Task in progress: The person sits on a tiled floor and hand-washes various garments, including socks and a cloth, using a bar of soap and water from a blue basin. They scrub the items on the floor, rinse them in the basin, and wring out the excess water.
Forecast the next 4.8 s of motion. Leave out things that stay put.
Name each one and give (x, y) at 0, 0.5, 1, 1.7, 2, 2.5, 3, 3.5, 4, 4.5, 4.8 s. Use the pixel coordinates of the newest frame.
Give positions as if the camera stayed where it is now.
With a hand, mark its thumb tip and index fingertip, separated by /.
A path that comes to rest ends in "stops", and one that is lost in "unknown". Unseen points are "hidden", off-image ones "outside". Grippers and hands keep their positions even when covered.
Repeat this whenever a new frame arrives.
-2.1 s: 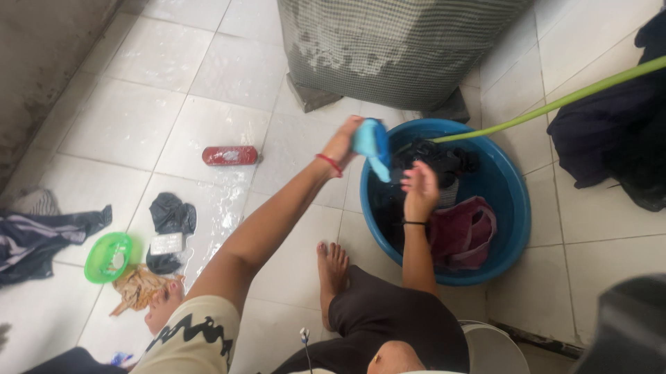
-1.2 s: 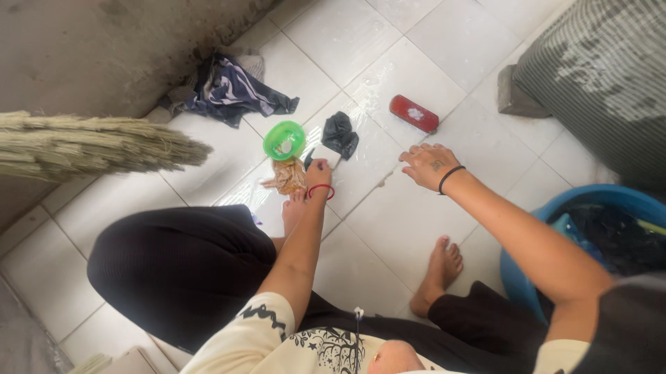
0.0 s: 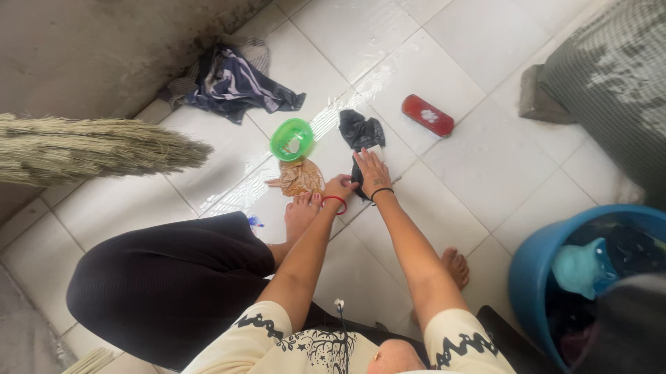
white soap bar: (375, 154) (362, 156) (261, 180) stops
black sock: (358, 179) (358, 174) (361, 169) (392, 185) (403, 196) (401, 192) (399, 191) (399, 196) (406, 194) stops
left hand: (356, 182)/(349, 176) (356, 180)/(351, 178) (350, 177)/(353, 173) (379, 197)/(380, 193) (368, 203)/(374, 197) (378, 200)/(376, 198) (378, 184)/(379, 184) (386, 175)/(390, 180) (392, 180)/(392, 184) (400, 183)/(399, 182) (391, 170)/(396, 173)
right hand: (365, 179)/(357, 155) (353, 167)/(364, 145) (366, 184)/(369, 176) (420, 170)/(411, 171) (398, 200)/(401, 196) (382, 206)/(385, 203) (394, 196)/(393, 193) (408, 188)/(408, 182) (426, 183)/(409, 182) (430, 182)/(415, 179) (407, 186)/(407, 185)

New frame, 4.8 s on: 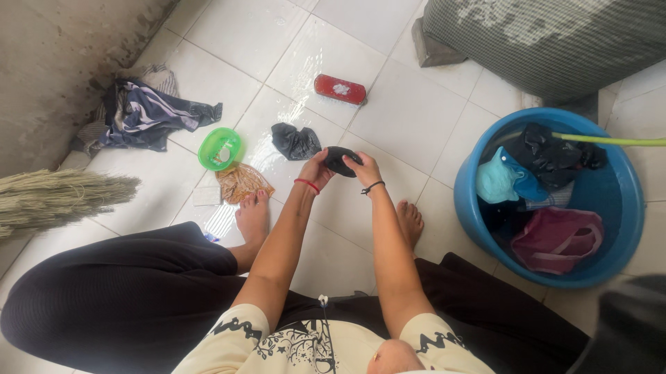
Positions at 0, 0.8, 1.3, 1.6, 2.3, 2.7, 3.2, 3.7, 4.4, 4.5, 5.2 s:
black sock: (341, 161) (345, 159) (354, 148) (349, 153) (345, 156) (342, 151) (347, 158) (357, 175) stops
black sock: (296, 141) (296, 141) (296, 141) (296, 141) (296, 141) (296, 141) (296, 141) (301, 141) (329, 157) (332, 160) (335, 165)
left hand: (325, 148)/(332, 150) (331, 147)/(343, 147) (321, 145)/(324, 148) (311, 151)/(318, 155) (348, 146)/(352, 137) (337, 137)/(339, 129) (340, 145)/(344, 136) (306, 134)/(302, 135) (319, 156)/(322, 157) (320, 157)/(324, 159) (326, 147)/(330, 150)
right hand: (343, 158)/(346, 159) (362, 146)/(358, 146) (391, 130)/(386, 134) (387, 127)/(390, 128) (367, 131)/(359, 129) (356, 138)/(358, 134) (354, 150)/(356, 147) (371, 145)/(375, 139) (335, 158)/(342, 151) (334, 158)/(340, 153) (340, 159)/(340, 160)

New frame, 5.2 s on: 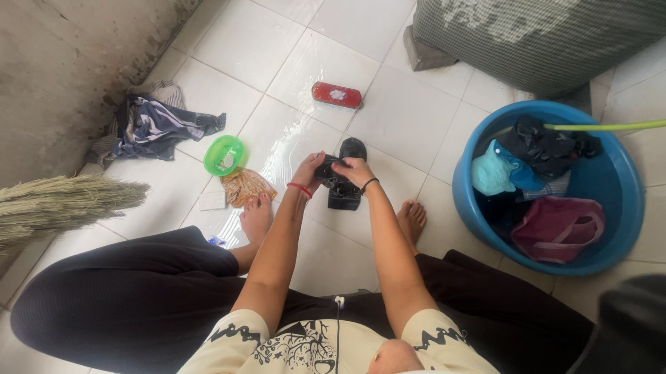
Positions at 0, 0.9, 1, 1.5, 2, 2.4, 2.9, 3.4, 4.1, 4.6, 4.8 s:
black sock: (331, 170) (338, 161) (339, 161) (338, 163) (344, 168) (330, 157) (330, 152) (350, 163) (332, 157) (324, 150) (331, 152)
left hand: (322, 153)/(326, 157) (329, 159)/(332, 159) (326, 156)/(329, 159) (332, 161)/(334, 161) (333, 153)/(346, 161) (317, 146)/(332, 149) (314, 148)/(321, 158) (317, 151)/(317, 150) (323, 143)/(326, 140) (318, 135)/(323, 133) (316, 133)/(321, 131)
right hand: (335, 165)/(336, 166) (355, 146)/(344, 150) (350, 149)/(342, 152) (354, 145)/(343, 151) (344, 150)/(346, 156) (350, 149)/(350, 142) (354, 140)/(351, 139) (356, 131)/(344, 139) (348, 137)/(345, 130) (334, 149)/(334, 143) (346, 137)/(343, 136)

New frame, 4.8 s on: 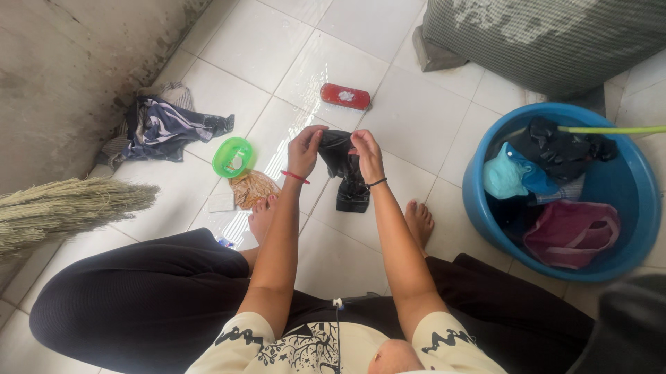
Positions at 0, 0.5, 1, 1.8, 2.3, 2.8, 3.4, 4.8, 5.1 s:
white soap bar: (221, 202) (221, 202) (221, 202) (221, 202) (230, 183) (359, 165) (349, 160) (349, 181) (333, 170)
black sock: (353, 189) (353, 189) (353, 189) (353, 189) (353, 189) (353, 189) (344, 165) (343, 184) (336, 185)
black sock: (336, 152) (334, 161) (330, 154) (330, 161) (330, 161) (330, 161) (321, 173) (325, 195) (329, 197)
left hand: (322, 132)/(327, 130) (314, 130)/(317, 128) (321, 135)/(320, 134) (244, 192)/(213, 192) (242, 181)/(223, 185) (338, 187)/(336, 181) (330, 227)/(330, 216) (335, 243)/(337, 232) (334, 241)/(336, 237)
right hand: (352, 137)/(349, 136) (349, 140)/(351, 141) (347, 146)/(349, 147) (368, 165)/(371, 161) (377, 152)/(375, 151) (357, 161)/(358, 161) (343, 175)/(349, 158) (336, 196)/(337, 186) (329, 177)/(333, 164)

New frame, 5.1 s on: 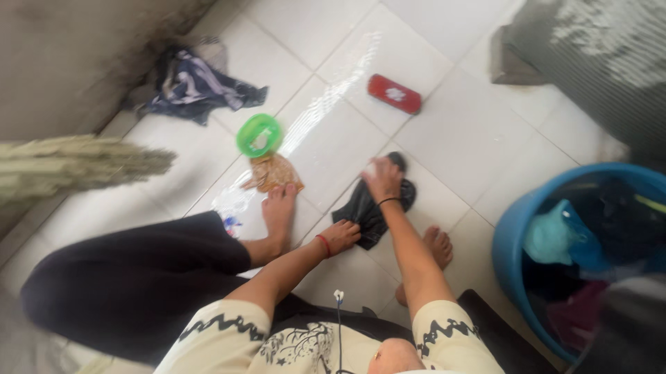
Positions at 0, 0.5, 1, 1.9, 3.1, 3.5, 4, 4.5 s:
white soap bar: (370, 170) (400, 162) (370, 158) (300, 83) (313, 102) stops
black sock: (379, 216) (377, 221) (360, 192) (360, 192) (415, 200) (422, 182) stops
black sock: (360, 203) (367, 202) (354, 212) (354, 212) (379, 181) (376, 177) (375, 176) (376, 171)
navy and grey striped clothing: (196, 83) (196, 83) (204, 84) (277, 101) (298, 97) stops
left hand: (353, 243)/(355, 239) (357, 237)/(363, 229) (255, 110)/(237, 93) (317, 131)/(307, 114) (367, 221)/(372, 210) stops
right hand: (363, 175)/(370, 162) (386, 165)/(396, 157) (359, 159)/(370, 152) (297, 90)/(306, 77) (386, 182)/(388, 164) (375, 192)/(375, 173) (383, 177)/(382, 161) (384, 158)/(384, 140)

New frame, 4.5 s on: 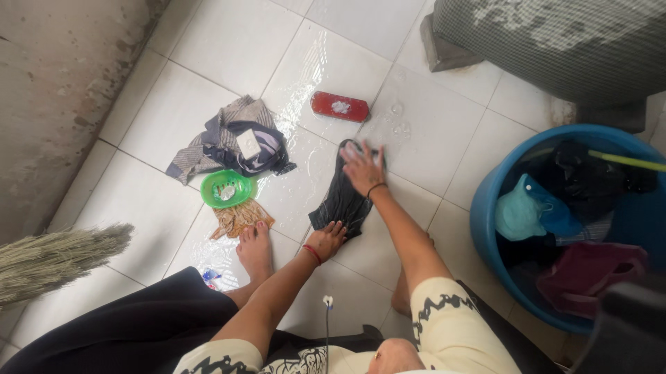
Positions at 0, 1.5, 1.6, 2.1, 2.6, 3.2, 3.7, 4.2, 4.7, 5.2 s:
black sock: (359, 206) (366, 220) (371, 216) (373, 221) (380, 207) (381, 211) (376, 210) (386, 236) (373, 257) (386, 223)
black sock: (336, 191) (344, 212) (341, 212) (344, 218) (350, 202) (340, 207) (345, 210) (353, 199) (353, 207) (352, 202)
left hand: (345, 240)/(344, 228) (349, 245)/(350, 235) (348, 244)/(349, 235) (347, 248)/(347, 241) (344, 248)/(346, 239) (343, 242)/(346, 235) (343, 244)/(346, 236) (355, 247)/(353, 238) (347, 257)/(350, 248) (347, 255)/(350, 247)
right hand: (343, 174)/(339, 157) (357, 185)/(362, 189) (346, 199)/(349, 200) (348, 195)/(350, 198) (362, 164)/(364, 167) (349, 192)/(347, 190) (352, 191)/(353, 193) (381, 182)/(394, 177) (359, 215)/(364, 217) (387, 185)/(391, 192)

